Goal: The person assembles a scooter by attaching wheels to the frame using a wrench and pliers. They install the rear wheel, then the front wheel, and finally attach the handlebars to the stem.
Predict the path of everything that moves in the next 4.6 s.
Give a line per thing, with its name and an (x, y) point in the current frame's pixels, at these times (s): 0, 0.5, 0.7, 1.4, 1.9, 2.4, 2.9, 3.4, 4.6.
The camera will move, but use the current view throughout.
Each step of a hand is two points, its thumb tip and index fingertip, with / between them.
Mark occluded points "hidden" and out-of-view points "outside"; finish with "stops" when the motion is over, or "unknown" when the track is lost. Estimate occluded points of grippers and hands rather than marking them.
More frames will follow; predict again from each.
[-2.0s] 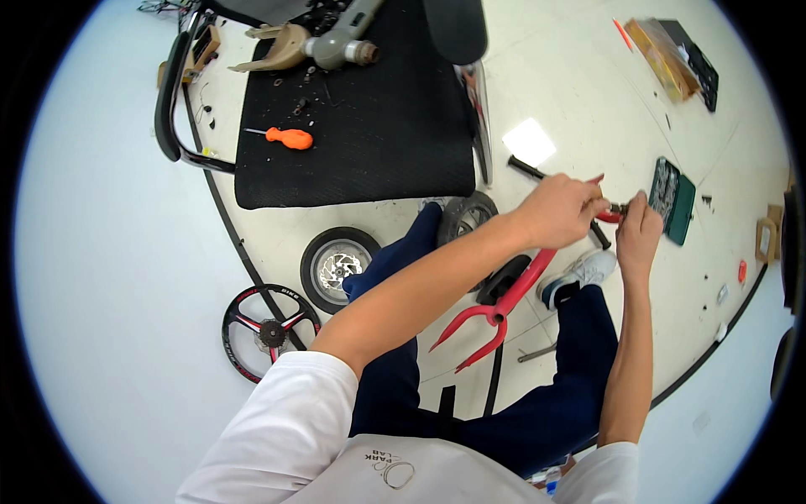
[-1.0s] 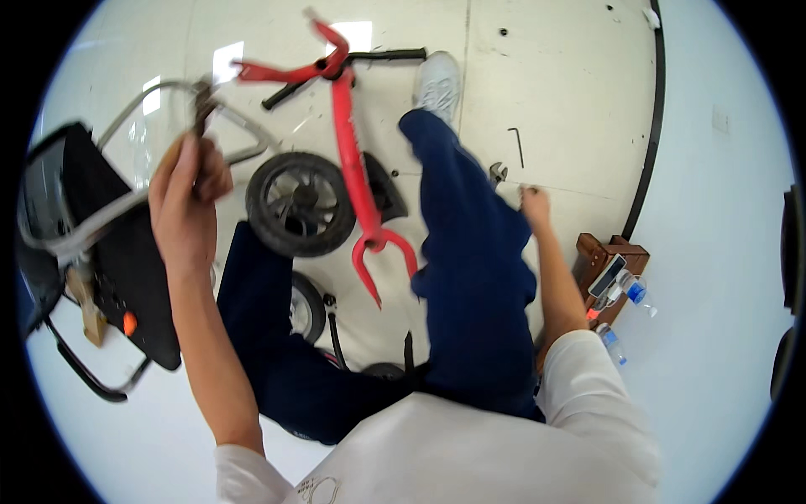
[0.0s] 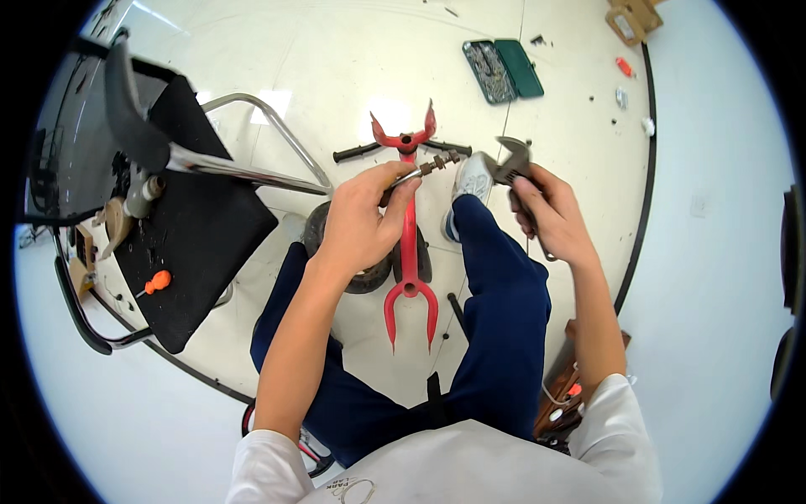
metal axle bolt with nuts: (421, 170) (319, 135) (318, 133) (343, 131) (338, 136) (341, 137) (334, 137) (348, 132) (350, 138)
adjustable wrench: (525, 195) (404, 146) (407, 147) (428, 131) (418, 131) (414, 133) (407, 131) stops
left hand: (412, 182)/(410, 173) (318, 145)/(317, 143) (317, 143)/(317, 142) (336, 140)/(336, 137) (342, 139)/(338, 132) (345, 142)/(344, 137) (336, 142)/(331, 133) (348, 149)/(344, 135) (348, 153)/(342, 140)
right hand: (517, 179)/(509, 183) (389, 118)/(389, 137) (381, 119)/(381, 137) (406, 125)/(417, 128) (405, 130)/(410, 124) (399, 132)/(408, 126) (401, 131)/(403, 120) (397, 137)/(399, 113) (394, 134)/(404, 112)

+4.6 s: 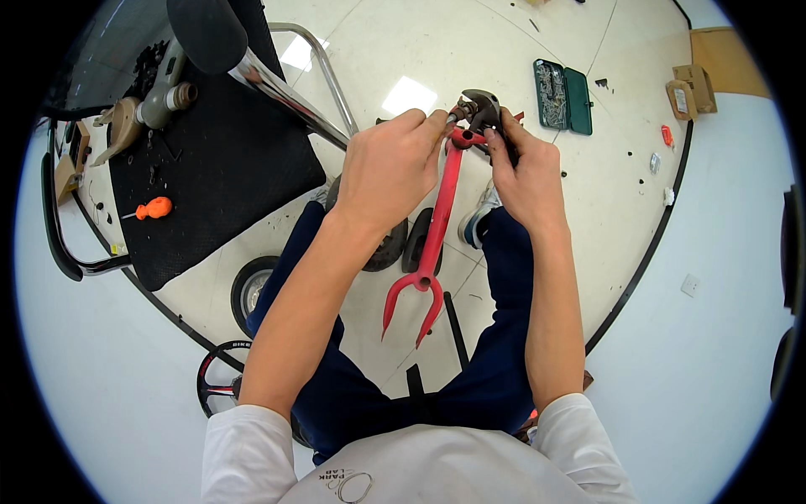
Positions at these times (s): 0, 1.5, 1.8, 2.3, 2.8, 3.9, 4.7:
metal axle bolt with nuts: (450, 120) (454, 114) (444, 110) (448, 107) (453, 120) hidden (497, 310)
adjustable wrench: (500, 134) (498, 124) (494, 124) (506, 124) (496, 135) (453, 167) (521, 267)
left hand: (442, 134)/(439, 118) (458, 134)/(448, 117) (444, 122)/(437, 122) (447, 118)/(438, 120) (457, 129)/(433, 133) (435, 177)/(434, 178) (545, 329)/(518, 327)
right hand: (490, 133)/(501, 113) (491, 122)/(492, 115) (485, 128)/(488, 116) (503, 127)/(505, 101) (484, 143)/(490, 131) (469, 188)/(465, 161) (499, 274)/(503, 241)

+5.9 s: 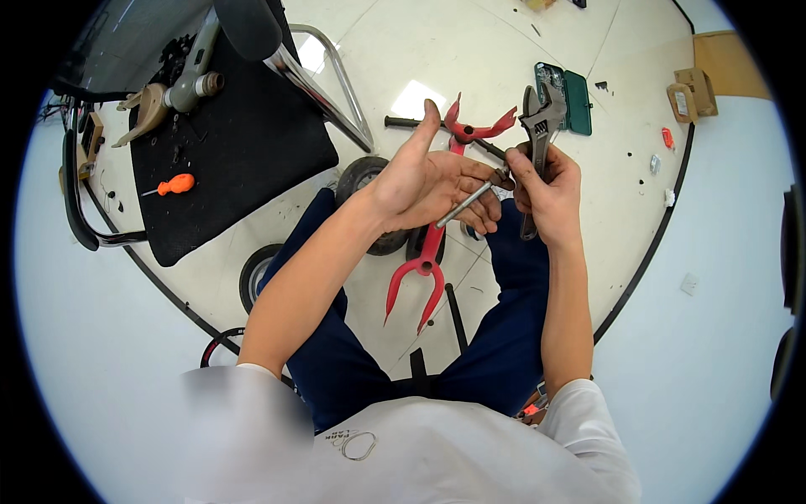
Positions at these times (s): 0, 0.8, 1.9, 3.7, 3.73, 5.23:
metal axle bolt with nuts: (474, 198) (476, 175) (487, 229) (461, 173) (462, 174) (451, 158)
adjustable wrench: (538, 157) (528, 182) (524, 205) (493, 218) (493, 219) (471, 180)
left hand: (421, 96)/(506, 190) (492, 174)/(489, 165) (486, 238)/(474, 238) (449, 185)/(444, 176) (448, 186)/(445, 178) (453, 169)/(441, 167)
right hand: (508, 154)/(508, 157) (522, 188)/(529, 177) (522, 199)/(521, 186) (476, 205)/(486, 224) (475, 205)/(484, 223) (463, 196)/(474, 194)

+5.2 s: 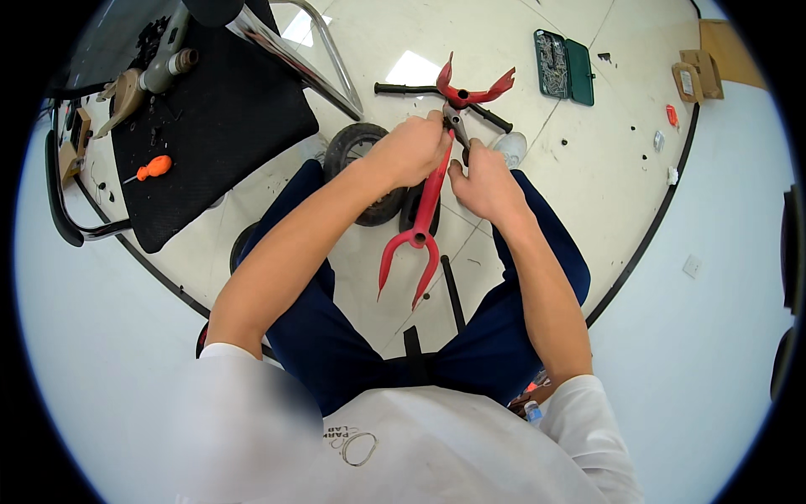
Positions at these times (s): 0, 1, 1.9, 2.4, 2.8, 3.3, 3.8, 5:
metal axle bolt with nuts: (445, 122) hidden (470, 131) (481, 140) (456, 114) (428, 125) (427, 112) (491, 62)
adjustable wrench: (466, 146) (497, 137) (516, 115) (519, 124) (543, 121) hidden hidden hidden
left hand: (446, 134)/(433, 132) (475, 156)/(461, 155) (479, 137)/(471, 121) (479, 147)/(469, 147) (462, 122)/(452, 114) (435, 133)/(429, 123) (432, 115)/(432, 121) (461, 58)/(463, 53)
right hand: (458, 164)/(470, 162) (485, 133)/(496, 132) (487, 101)/(485, 130) (487, 106)/(487, 131) (520, 98)/(523, 131) (519, 224)/(524, 229) (490, 211)/(497, 214) (519, 76)/(519, 68)

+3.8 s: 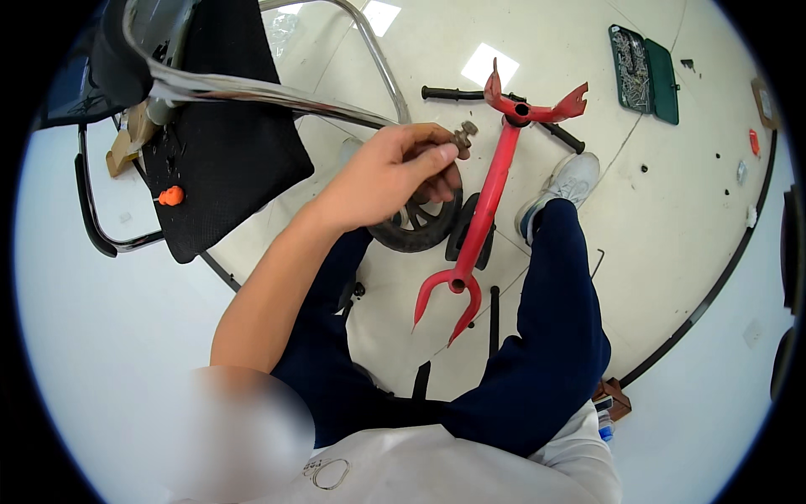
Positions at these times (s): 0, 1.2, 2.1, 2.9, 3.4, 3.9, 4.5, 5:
metal axle bolt with nuts: (451, 145) (543, 68) (561, 86) (554, 86) (539, 75) (535, 77) (535, 77) (548, 84)
left hand: (454, 152)/(461, 156) (498, 63)/(504, 56) (515, 72)/(528, 65) (497, 79)/(520, 70) (485, 67)/(502, 57) (486, 73)/(497, 61) (487, 76)/(498, 63) (491, 75)/(503, 65)
right hand: (553, 237)/(561, 241) (582, 91)/(583, 78) (605, 106)/(605, 94) (595, 109)/(596, 92) (578, 99)/(580, 83) (576, 102)/(580, 87) (576, 97)/(582, 82) (589, 109)/(595, 90)

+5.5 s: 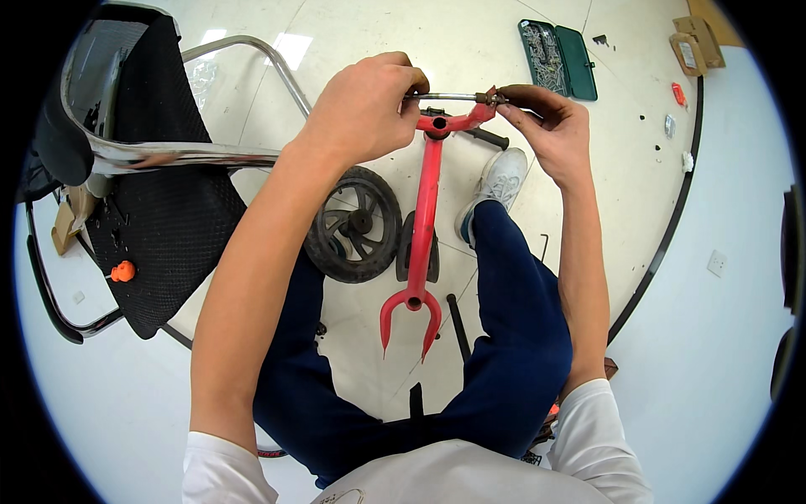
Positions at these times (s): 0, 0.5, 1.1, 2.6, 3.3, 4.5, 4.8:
metal axle bolt with nuts: (456, 97) (449, 98) (448, 98) (473, 94) (449, 92) (465, 88) (474, 83)
black spoked wheel: (354, 224) (354, 224) (354, 224) (355, 210) (350, 56) (426, 87) (436, 86)
left hand: (408, 102)/(414, 90) (400, 97)/(404, 88) (398, 95)/(401, 87) (344, 218)/(320, 197) (267, 2)/(220, 10) (400, 54)/(345, 58) (410, 52)/(357, 54)
right hand: (504, 109)/(502, 93) (506, 107)/(500, 96) (507, 108)/(502, 96) (480, 104)/(477, 90) (464, 102)/(458, 89) (492, 101)/(480, 84) (499, 101)/(487, 81)

